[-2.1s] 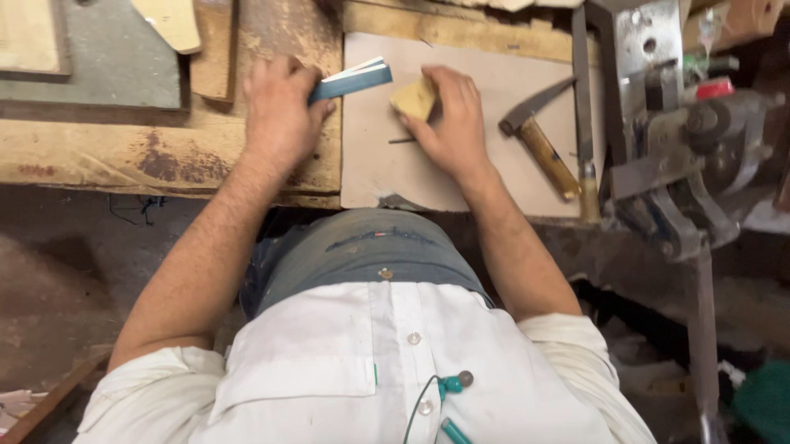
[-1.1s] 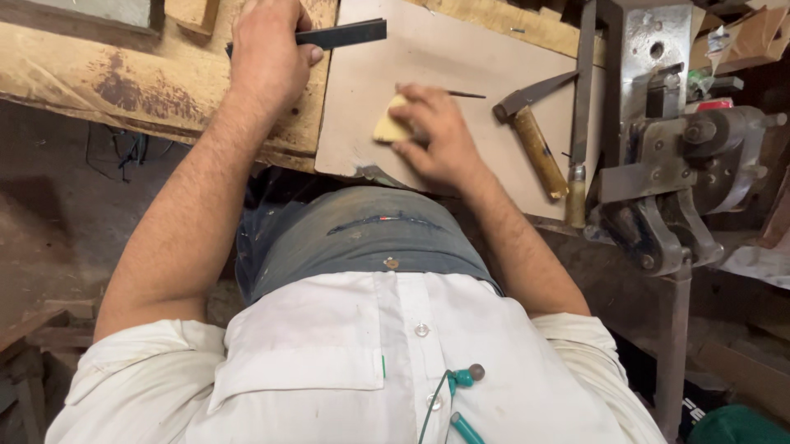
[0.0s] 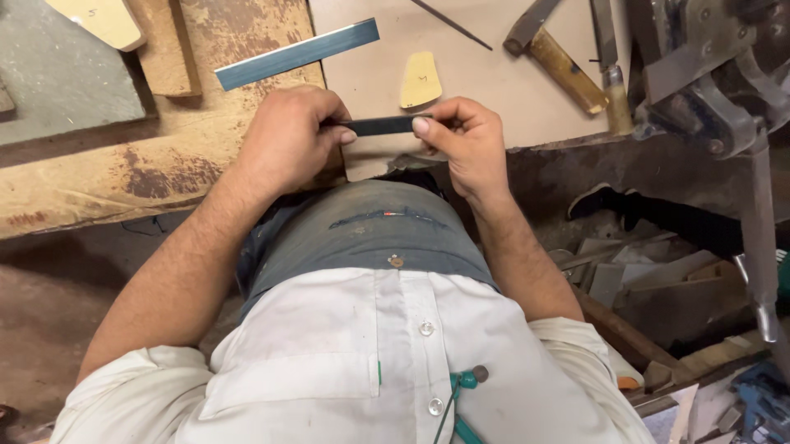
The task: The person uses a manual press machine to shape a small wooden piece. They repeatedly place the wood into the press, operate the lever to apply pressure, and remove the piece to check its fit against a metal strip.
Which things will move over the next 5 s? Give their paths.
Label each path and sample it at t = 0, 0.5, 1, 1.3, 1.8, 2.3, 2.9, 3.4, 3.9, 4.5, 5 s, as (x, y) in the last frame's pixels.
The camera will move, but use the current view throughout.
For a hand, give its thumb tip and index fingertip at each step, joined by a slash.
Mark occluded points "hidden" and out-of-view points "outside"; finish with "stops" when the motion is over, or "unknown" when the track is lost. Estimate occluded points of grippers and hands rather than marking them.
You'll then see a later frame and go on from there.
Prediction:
small yellow wooden piece: (420, 80) (420, 80) (420, 80) (437, 66) (444, 67) (450, 63) (439, 68) (447, 61) (437, 65) (451, 47) (426, 53)
dark metal strip: (364, 127) (346, 142) (358, 135) (339, 117) (329, 120) (334, 111) (348, 114) (348, 116) (342, 113) (275, 115) (322, 89)
left hand: (353, 136)/(336, 126) (323, 148)/(309, 142) (383, 138)/(399, 124) (379, 113)/(381, 112) (366, 127)/(369, 112) (362, 108)/(371, 95) (382, 111)/(389, 104) (376, 115)/(385, 105) (386, 111)/(379, 97) (328, 101)/(324, 84) (374, 86)/(371, 69)
right hand: (423, 126)/(428, 115) (438, 138)/(449, 131) (428, 128)/(438, 117) (438, 102)/(439, 51) (439, 87)/(437, 45) (444, 86)/(443, 44) (429, 92)/(436, 52) (434, 88)/(444, 45) (430, 87)/(432, 42) (443, 77)/(468, 52) (434, 85)/(431, 38)

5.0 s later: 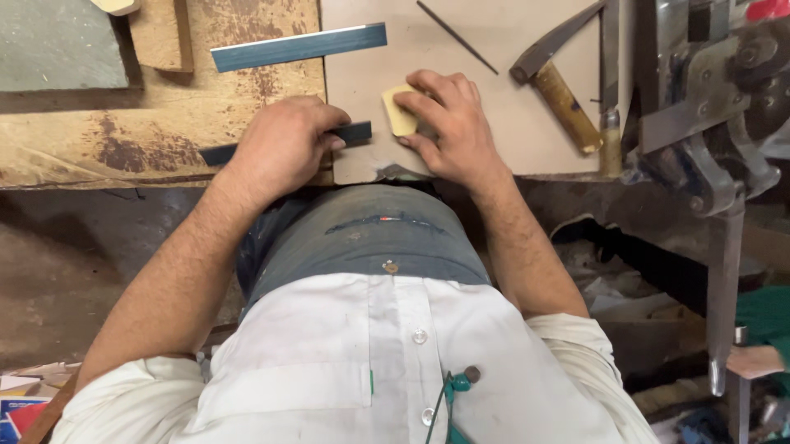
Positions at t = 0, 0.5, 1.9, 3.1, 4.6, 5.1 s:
small yellow wooden piece: (400, 110) (399, 94) (404, 93) hidden (421, 39) (421, 39)
dark metal strip: (286, 143) (302, 134) (319, 128) outside outside outside
long metal press lever: (723, 296) (723, 296) (723, 296) (649, 291) (604, 309) (596, 311)
left hand: (341, 143)/(340, 125) (354, 142)/(361, 126) (370, 143)/(384, 126) outside outside outside
right hand: (405, 143)/(403, 101) (400, 146)/(403, 96) (396, 144)/(401, 99) (640, 317)/(664, 325) (588, 308)/(600, 324) (588, 308)/(598, 325)

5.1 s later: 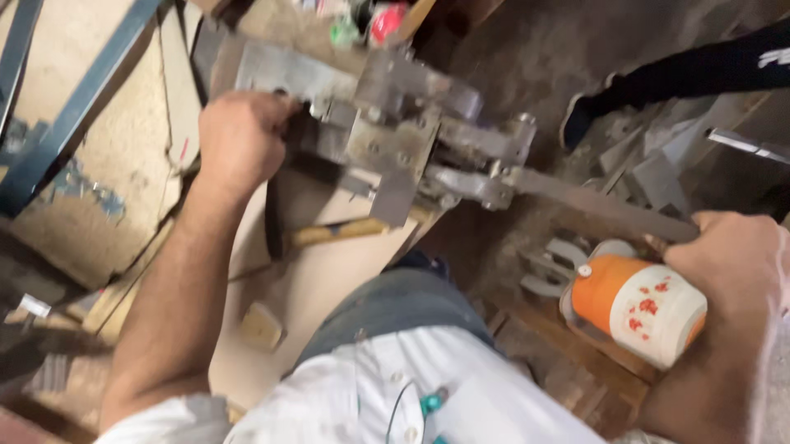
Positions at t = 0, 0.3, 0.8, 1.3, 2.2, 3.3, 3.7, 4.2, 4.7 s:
small yellow wooden piece: (260, 327) (260, 327) (260, 327) (271, 321) (303, 293) (278, 306) stops
dark metal strip: (296, 121) (297, 105) (272, 202) (271, 252) (268, 315) (247, 258) (254, 148) (261, 141) (262, 139)
long metal press lever: (654, 222) (651, 221) (621, 198) (561, 185) (561, 185) (580, 213) (619, 227) (634, 234) (631, 227)
left hand: (272, 126)/(294, 107) (273, 123)/(297, 106) (247, 220)/(277, 200) (267, 351)/(273, 339) (297, 319)/(297, 311) (243, 236)/(260, 223) (237, 159)/(259, 130) (244, 157)/(263, 124) (243, 152)/(264, 127)
right hand: (637, 234)/(677, 227) (627, 233)/(664, 232) (570, 217)/(606, 184) (307, 318)/(265, 295) (335, 299)/(299, 279) (483, 216)/(515, 182) (584, 233)/(613, 217) (597, 245)/(613, 233) (593, 233)/(608, 219)

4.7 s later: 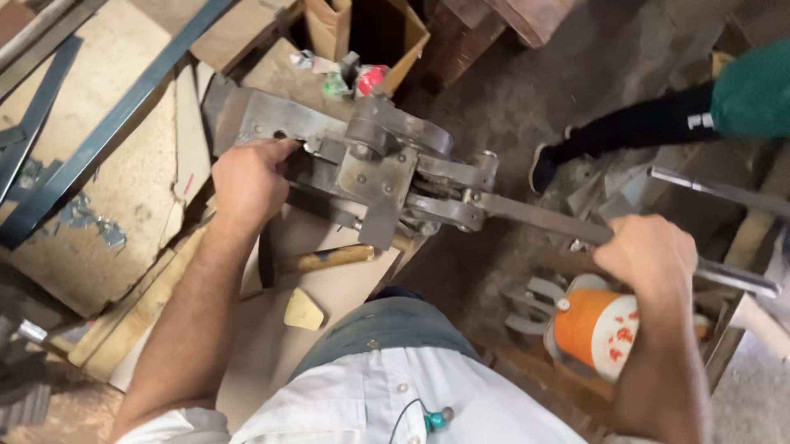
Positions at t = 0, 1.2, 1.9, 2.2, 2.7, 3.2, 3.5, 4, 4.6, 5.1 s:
small yellow wooden piece: (304, 311) (293, 299) (292, 296) (289, 292) (236, 300) stops
dark metal strip: (291, 155) (265, 309) (277, 317) (281, 316) (290, 307) (258, 146) (261, 145) (259, 143) (262, 146) (266, 143)
long metal press lever: (623, 242) (569, 194) (569, 194) (569, 194) (569, 194) (591, 222) (611, 218) (607, 240) (607, 244) (607, 251)
left hand: (273, 166)/(294, 144) (302, 323)/(300, 314) (302, 321)/(298, 314) (294, 327)/(295, 312) (285, 320)/(283, 303) (259, 162)/(254, 137) (250, 163)/(259, 130) (253, 174)/(258, 129) (251, 169)/(257, 133) (257, 162)/(259, 138)
right hand: (591, 246)/(603, 234) (343, 319)/(305, 285) (336, 318)/(305, 294) (340, 312)/(309, 296) (343, 284)/(331, 282) (579, 248)/(609, 223) (634, 259)/(665, 246) (599, 258)/(631, 250) (607, 267)/(637, 261) (606, 272)/(635, 269)

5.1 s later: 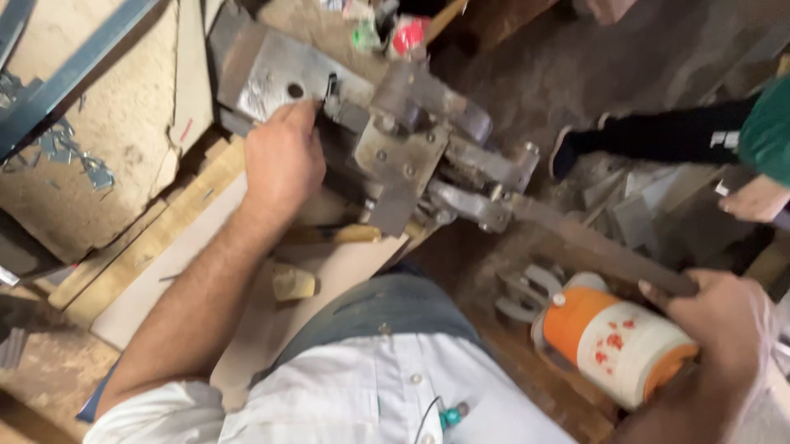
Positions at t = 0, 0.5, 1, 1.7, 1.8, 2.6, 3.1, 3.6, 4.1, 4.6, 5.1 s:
small yellow wooden piece: (293, 284) (293, 284) (293, 284) (300, 279) (300, 277) (291, 259) (295, 261) (290, 284) stops
dark metal strip: (322, 111) (318, 115) (289, 251) (295, 298) (300, 304) (325, 290) (326, 290) (307, 202) (317, 136) (313, 133) (311, 139)
long metal press lever: (642, 268) (636, 269) (629, 209) (629, 209) (629, 209) (629, 209) (629, 209) (637, 244) (640, 256) (635, 275) (633, 267)
left hand: (310, 130)/(316, 104) (316, 119)/(318, 111) (300, 258)/(292, 247) (311, 293)/(312, 274) (316, 295)/(319, 272) (324, 306)/(327, 283) (325, 305)/(330, 284) (313, 205)/(315, 179) (318, 140)/(320, 119) (315, 143)/(319, 114) (311, 148)/(315, 113)
right hand: (641, 290)/(670, 291) (634, 291)/(672, 290) (470, 278)/(483, 257) (344, 287)/(333, 250) (345, 287)/(335, 252) (351, 280)/(339, 258) (350, 281)/(336, 256) (534, 235)/(571, 201) (568, 246)/(599, 245) (549, 248)/(582, 245) (548, 246)/(580, 242)

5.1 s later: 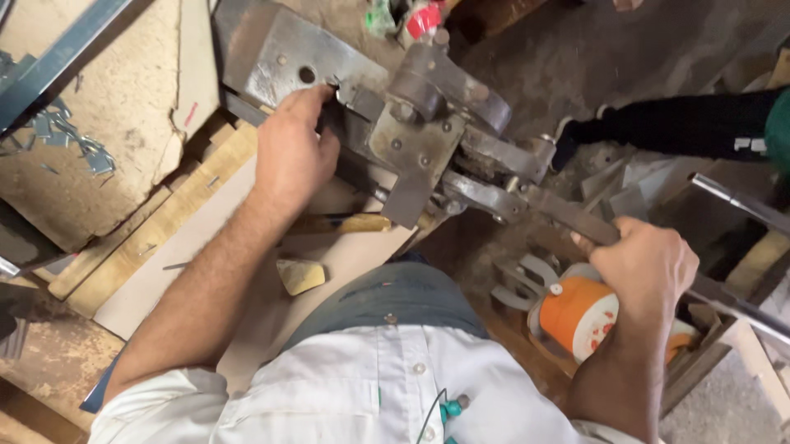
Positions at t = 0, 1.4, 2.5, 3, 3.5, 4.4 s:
small yellow wooden piece: (301, 276) (301, 276) (315, 254) (324, 254) (333, 259) (333, 259)
dark metal strip: (323, 116) (312, 143) (292, 287) (297, 288) (315, 269) (338, 104)
long metal press lever: (654, 259) (648, 247) (654, 211) (654, 211) (654, 211) (652, 237)
left hand: (323, 127)/(329, 88) (287, 161)/(313, 141) (321, 275)/(322, 257) (325, 279)/(325, 259) (316, 282)/(319, 266) (337, 126)/(343, 84)
right hand: (571, 236)/(605, 233) (554, 232)/(589, 205) (356, 260)/(331, 237) (363, 259)/(334, 239) (376, 273)/(372, 235) (590, 218)/(618, 216)

